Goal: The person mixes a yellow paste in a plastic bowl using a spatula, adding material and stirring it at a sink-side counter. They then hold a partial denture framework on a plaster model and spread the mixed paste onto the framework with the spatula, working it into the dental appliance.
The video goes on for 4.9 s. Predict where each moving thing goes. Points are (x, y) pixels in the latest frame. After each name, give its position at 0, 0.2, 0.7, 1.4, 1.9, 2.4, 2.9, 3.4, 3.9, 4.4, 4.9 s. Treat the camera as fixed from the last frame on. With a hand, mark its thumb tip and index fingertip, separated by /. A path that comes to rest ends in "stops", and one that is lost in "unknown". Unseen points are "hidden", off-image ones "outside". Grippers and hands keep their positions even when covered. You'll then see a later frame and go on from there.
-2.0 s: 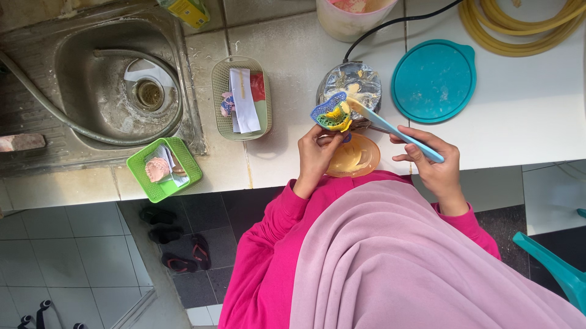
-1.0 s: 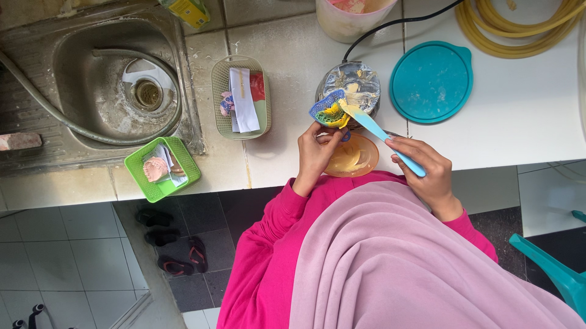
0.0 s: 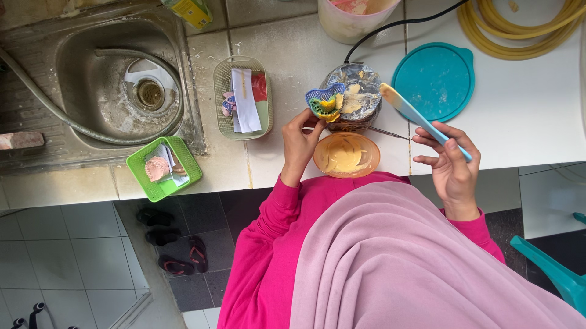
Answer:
light blue spatula: (426, 123) (425, 119) (429, 117) (427, 118) (426, 119) (389, 148) (370, 154) (370, 158) (382, 154) (396, 142) (401, 140)
right hand: (449, 139)/(435, 125) (452, 136)/(435, 122) (456, 131)/(445, 124) (456, 129)/(445, 124) (454, 131)/(443, 125) (400, 149)/(397, 142) (372, 157)/(368, 149) (371, 158)/(370, 154) (406, 150)/(393, 154) (425, 146)/(411, 145) (429, 151)/(417, 146)

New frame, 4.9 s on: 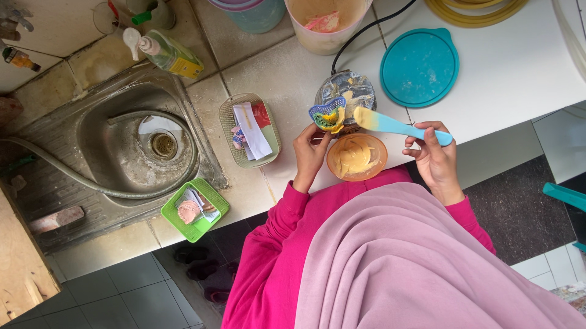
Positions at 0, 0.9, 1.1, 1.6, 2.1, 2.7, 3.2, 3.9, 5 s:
light blue spatula: (403, 128) (418, 145) (473, 107) (461, 70) (461, 70) (461, 70) (461, 70) (463, 62) (430, 79)
blue and yellow dental impression tray: (329, 115) (324, 107) (325, 107) (326, 108) (332, 108) (335, 131) (331, 136) stops
orange plastic mixing bowl: (357, 157) (385, 153) (437, 97) (430, 60) (430, 60) (430, 60) (430, 60) (429, 60) (393, 85)
round foil-covered dental vibrator: (346, 100) (346, 100) (346, 100) (346, 100) (345, 98) (342, 120) stops
left hand: (330, 131)/(327, 127) (327, 124)/(324, 120) (327, 124)/(324, 120) (328, 126)/(325, 121) (332, 125)/(329, 121) (336, 147)/(331, 141) (333, 151)/(328, 148) stops
right hand: (433, 129)/(420, 127) (413, 141)/(414, 132) (462, 99)/(462, 93) (451, 75)/(450, 81) (366, 62)/(345, 63) (355, 81)/(337, 86) (410, 106)/(411, 102) (462, 58)/(471, 43) (447, 65)/(437, 69)

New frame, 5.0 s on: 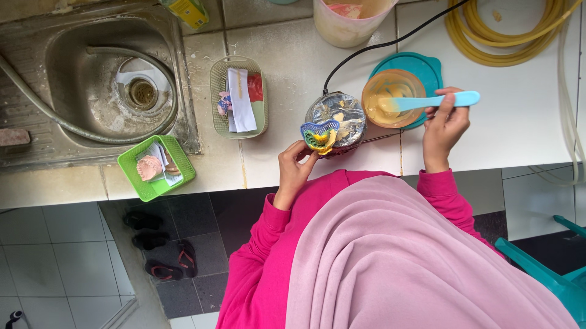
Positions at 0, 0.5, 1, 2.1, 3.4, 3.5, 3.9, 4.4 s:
light blue spatula: (430, 102) (402, 124) (382, 135) (389, 144) (375, 122) (376, 122) (381, 120) (412, 118)
right hand: (449, 95)/(439, 96) (435, 109)/(426, 113) (410, 119)/(403, 122) (413, 139)/(411, 136) (404, 105)/(401, 113) (405, 104)/(401, 112) (413, 107)/(408, 113) (463, 103)/(442, 118)

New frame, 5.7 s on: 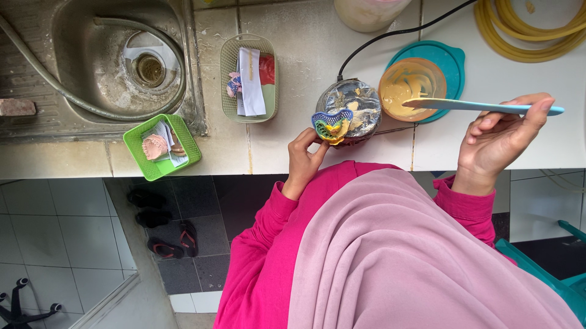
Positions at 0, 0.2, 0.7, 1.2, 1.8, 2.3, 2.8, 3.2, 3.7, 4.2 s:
light blue spatula: (483, 107) (482, 107) (484, 108) (483, 109) (483, 106) (467, 97) (432, 104) (432, 109) (456, 104) (431, 114)
right hand: (550, 109)/(509, 119) (550, 110)/(509, 119) (550, 112)/(510, 121) (550, 113)/(510, 122) (548, 111)/(510, 118) (507, 101)/(491, 105) (440, 100)/(431, 98) (451, 102)/(436, 104) (504, 99)/(480, 101) (488, 98)/(456, 110)

